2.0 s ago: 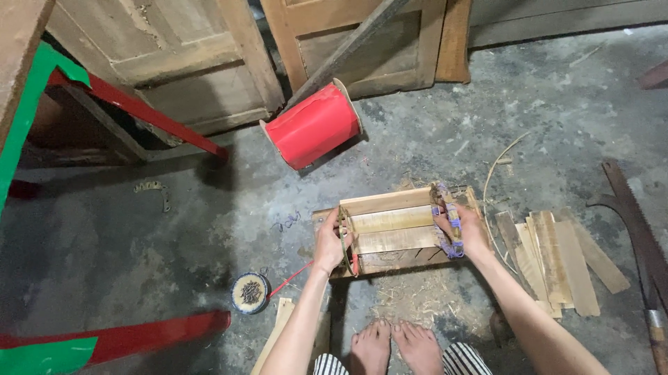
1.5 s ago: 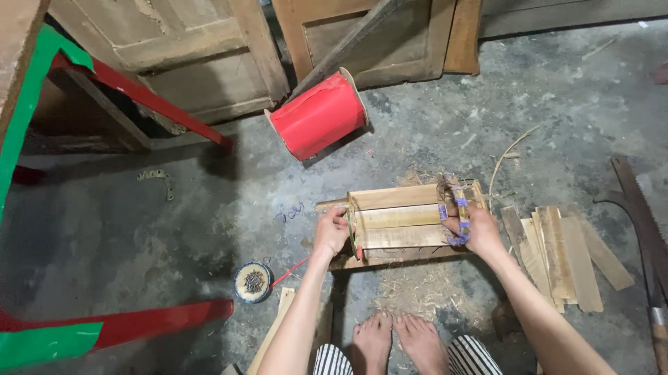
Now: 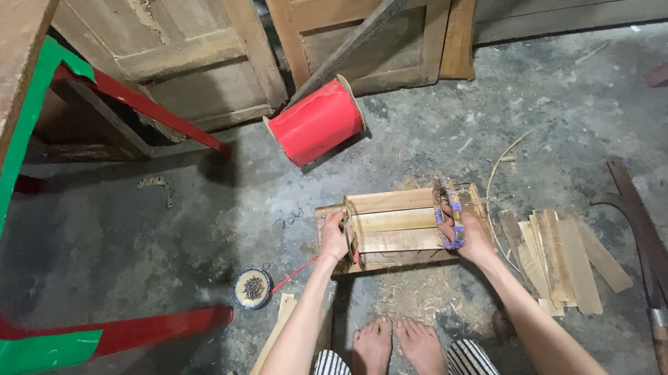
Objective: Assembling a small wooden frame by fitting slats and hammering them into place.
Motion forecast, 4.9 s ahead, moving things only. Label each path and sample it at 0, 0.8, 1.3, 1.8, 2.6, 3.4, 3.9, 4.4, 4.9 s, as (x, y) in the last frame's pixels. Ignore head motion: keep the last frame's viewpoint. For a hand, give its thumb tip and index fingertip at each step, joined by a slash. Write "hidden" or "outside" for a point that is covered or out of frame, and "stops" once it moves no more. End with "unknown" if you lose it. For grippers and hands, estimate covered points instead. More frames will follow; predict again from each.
left hand: (349, 227)/(348, 217) (346, 229)/(347, 219) (347, 229)/(348, 218) (344, 223)/(343, 208) (346, 226)/(342, 206) (341, 237)/(341, 230) (338, 226)/(339, 226) (343, 231)/(341, 219) (322, 205)/(345, 213)
right hand: (433, 231)/(438, 225) (440, 230)/(442, 214) (437, 232)/(440, 223) (432, 227)/(439, 206) (438, 232)/(443, 220) (431, 231)/(435, 225) (432, 235)/(434, 229) (433, 232)/(434, 225) (433, 234)/(435, 222)

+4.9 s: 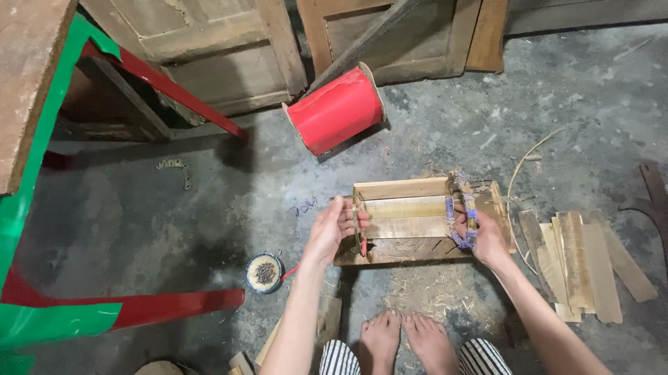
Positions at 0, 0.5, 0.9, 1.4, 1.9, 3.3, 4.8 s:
left hand: (339, 195)/(361, 204) (360, 205)/(365, 201) (359, 206)/(364, 200) (355, 203)/(360, 199) (351, 228)/(352, 221) (363, 227)/(364, 235) (355, 235)/(363, 225)

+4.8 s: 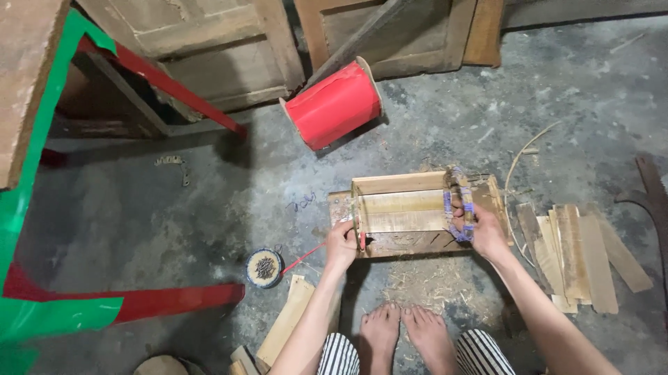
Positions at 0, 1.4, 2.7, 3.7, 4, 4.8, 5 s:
small metal nail: hidden hidden (250, 266) (303, 209) (303, 210) hidden hidden
left hand: (352, 230)/(360, 220) (256, 274)/(259, 270) (252, 270)/(249, 261) (302, 222)/(301, 200) (304, 219)/(302, 199) (266, 265)/(250, 255) (259, 263)/(262, 259)
right hand: (444, 225)/(447, 217) (449, 218)/(451, 206) (443, 222)/(446, 214) (447, 220)/(450, 211) (445, 220)/(448, 214) (447, 217)/(450, 208) (451, 215)/(448, 204)

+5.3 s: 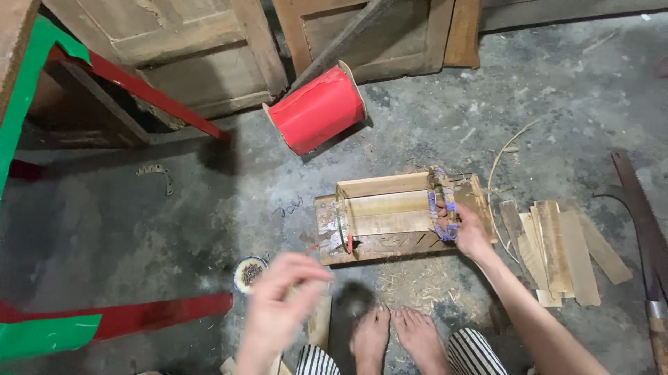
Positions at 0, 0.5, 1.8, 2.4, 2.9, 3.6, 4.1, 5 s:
left hand: (323, 281)/(330, 280) (418, 236)/(426, 222) (423, 227)/(426, 223) (427, 218)/(429, 206) (430, 220)/(434, 207) stops
right hand: (438, 220)/(434, 206) (440, 224)/(444, 210) (436, 221)/(444, 217) (435, 225)/(441, 218) stops

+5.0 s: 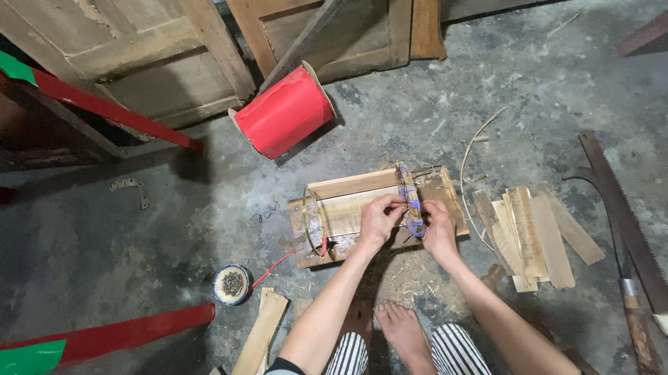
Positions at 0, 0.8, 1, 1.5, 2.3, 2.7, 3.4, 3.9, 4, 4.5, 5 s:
claw hammer: (492, 281) (492, 281) (492, 281) (492, 281) (492, 281) (492, 281) (508, 307) (514, 281) (499, 257) (445, 236) (446, 236)
left hand: (405, 209)/(407, 203) (404, 209)/(404, 207) (406, 210)/(406, 208) (408, 213)/(407, 213) (408, 213)/(407, 212) (409, 214)/(409, 210) (410, 214)/(410, 211) (410, 215)/(409, 213) (408, 213)/(407, 212) (411, 216)/(408, 215) (410, 216)/(406, 218)
right hand: (413, 221)/(411, 211) (416, 221)/(415, 213) (415, 221)/(414, 213) (415, 223)/(416, 213) (427, 214)/(425, 207) (497, 308)/(504, 306) (398, 329)/(383, 304) (387, 318)/(383, 307) (490, 271)/(496, 293) (442, 247)/(440, 236) (443, 243)/(442, 230)

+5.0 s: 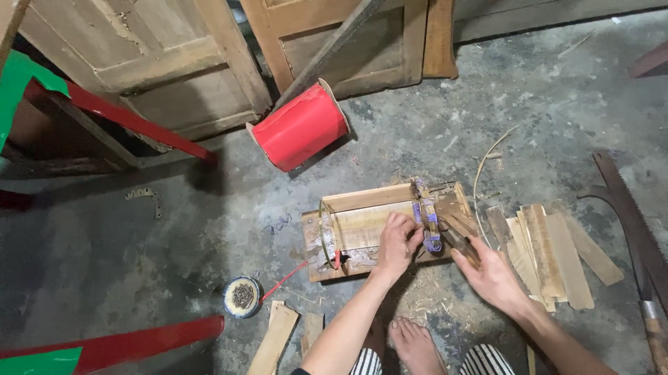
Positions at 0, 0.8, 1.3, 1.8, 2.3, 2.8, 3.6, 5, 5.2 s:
claw hammer: (468, 250) (469, 254) (468, 260) (468, 262) (464, 253) (464, 245) (457, 250) (441, 261) (440, 262)
left hand: (423, 231)/(419, 233) (422, 234)/(418, 234) (423, 234)/(423, 229) (428, 254)/(428, 239) (426, 250)/(427, 239) (424, 252)/(426, 242) (424, 254)/(425, 249) (427, 253)/(429, 245) (427, 254)/(429, 244)
right hand: (457, 259)/(455, 245) (459, 260)/(456, 250) (460, 269)/(461, 262) (462, 268)/(463, 255) (457, 263)/(453, 251) (455, 261)/(455, 252) (459, 243)/(462, 273) (448, 246)/(441, 266) (449, 244)/(442, 267)

